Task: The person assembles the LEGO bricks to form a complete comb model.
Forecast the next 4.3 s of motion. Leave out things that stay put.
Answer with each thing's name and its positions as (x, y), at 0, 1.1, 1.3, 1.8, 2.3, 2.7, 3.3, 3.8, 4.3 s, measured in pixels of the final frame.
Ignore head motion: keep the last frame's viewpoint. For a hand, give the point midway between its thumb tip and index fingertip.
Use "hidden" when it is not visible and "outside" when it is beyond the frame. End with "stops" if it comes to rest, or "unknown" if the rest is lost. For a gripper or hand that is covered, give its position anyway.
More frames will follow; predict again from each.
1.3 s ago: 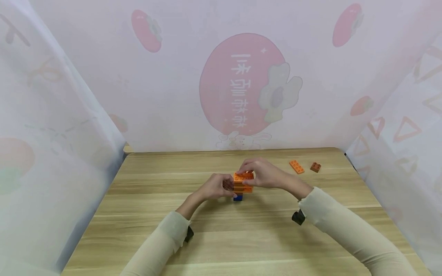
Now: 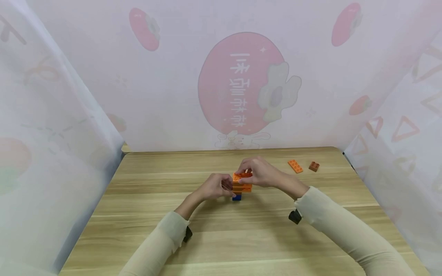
right hand: (229, 178) (229, 177) (229, 177) (235, 176) (249, 173) (263, 171) (283, 169) (293, 166) (299, 166)

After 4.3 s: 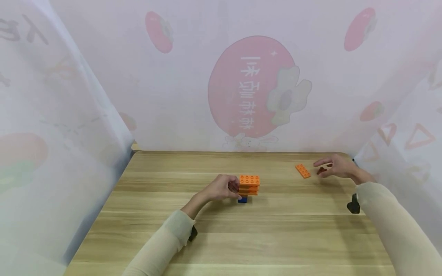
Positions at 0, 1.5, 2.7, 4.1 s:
small brown square LEGO brick: (322, 172) (319, 174) (320, 174) (298, 167)
right hand: (307, 170) (308, 175) (309, 173) (287, 167)

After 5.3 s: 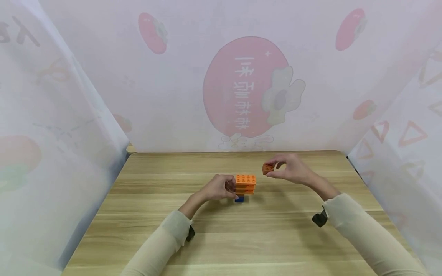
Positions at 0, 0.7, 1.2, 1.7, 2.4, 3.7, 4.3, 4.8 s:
small brown square LEGO brick: (268, 169) (256, 170) (249, 171) (244, 174) (241, 175) stops
right hand: (257, 170) (245, 171) (238, 173) (232, 175) stops

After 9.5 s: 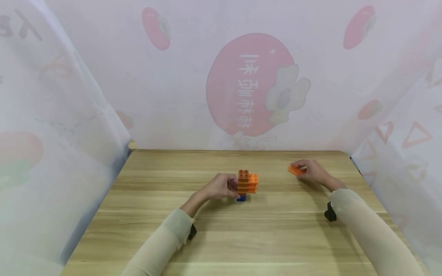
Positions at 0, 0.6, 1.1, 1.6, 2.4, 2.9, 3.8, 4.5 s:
flat orange LEGO plate: (297, 171) (295, 172) (291, 172) (289, 168) (280, 165) (275, 165) (261, 168) (252, 172)
right hand: (285, 170) (283, 172) (281, 171) (277, 168) (269, 165) (264, 165) (249, 168) (241, 172)

